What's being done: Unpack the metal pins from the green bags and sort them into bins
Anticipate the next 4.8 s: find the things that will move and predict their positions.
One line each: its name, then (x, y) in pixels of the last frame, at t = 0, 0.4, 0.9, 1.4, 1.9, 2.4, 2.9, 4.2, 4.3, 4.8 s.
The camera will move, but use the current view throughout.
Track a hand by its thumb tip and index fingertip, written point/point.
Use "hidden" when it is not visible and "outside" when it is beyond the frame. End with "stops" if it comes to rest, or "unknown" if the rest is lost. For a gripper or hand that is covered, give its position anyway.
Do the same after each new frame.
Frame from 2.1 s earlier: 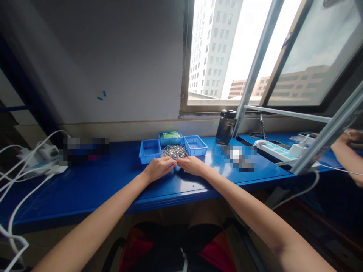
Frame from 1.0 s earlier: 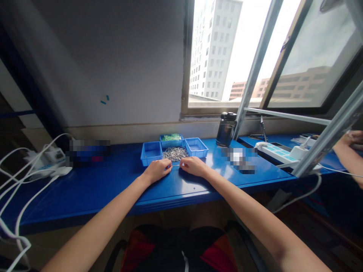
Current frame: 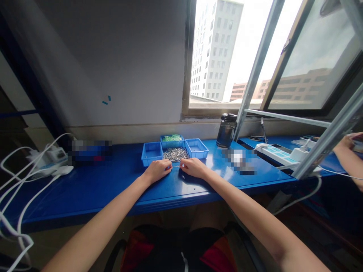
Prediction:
small metal pin: (176, 163) (176, 162) (194, 147) hidden hidden hidden hidden hidden hidden hidden
left hand: (171, 168)/(170, 170) (171, 166)/(170, 167) (169, 165)/(169, 163) (169, 166)/(168, 163) (169, 166)/(169, 165) (170, 167)/(169, 168) (171, 167)/(173, 167) (171, 167)/(172, 168) (171, 167)/(173, 168) (173, 167)/(174, 165)
right hand: (183, 167)/(181, 167) (181, 164)/(182, 166) (195, 150)/(195, 149) (184, 163)/(182, 161) (183, 164)/(181, 162) (183, 165)/(182, 164) (182, 166)/(181, 164) stops

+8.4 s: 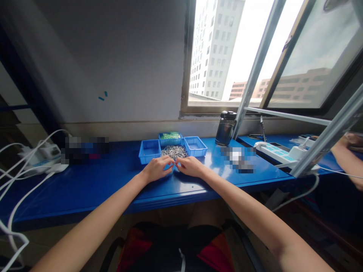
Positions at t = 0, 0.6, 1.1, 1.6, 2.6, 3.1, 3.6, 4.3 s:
small metal pin: (175, 160) (175, 160) (175, 161) (174, 160) (174, 160) (191, 144) (194, 145) hidden
left hand: (171, 167)/(174, 166) (172, 165)/(173, 164) (172, 166)/(173, 165) (171, 166)/(171, 166) (171, 166)/(172, 165) (169, 164)/(168, 162) stops
right hand: (178, 165)/(176, 165) (177, 164)/(175, 163) (178, 165)/(176, 165) (177, 165)/(176, 164) (179, 165)/(177, 164) (193, 147)/(193, 147) (196, 146)/(197, 147) (178, 162)/(178, 160)

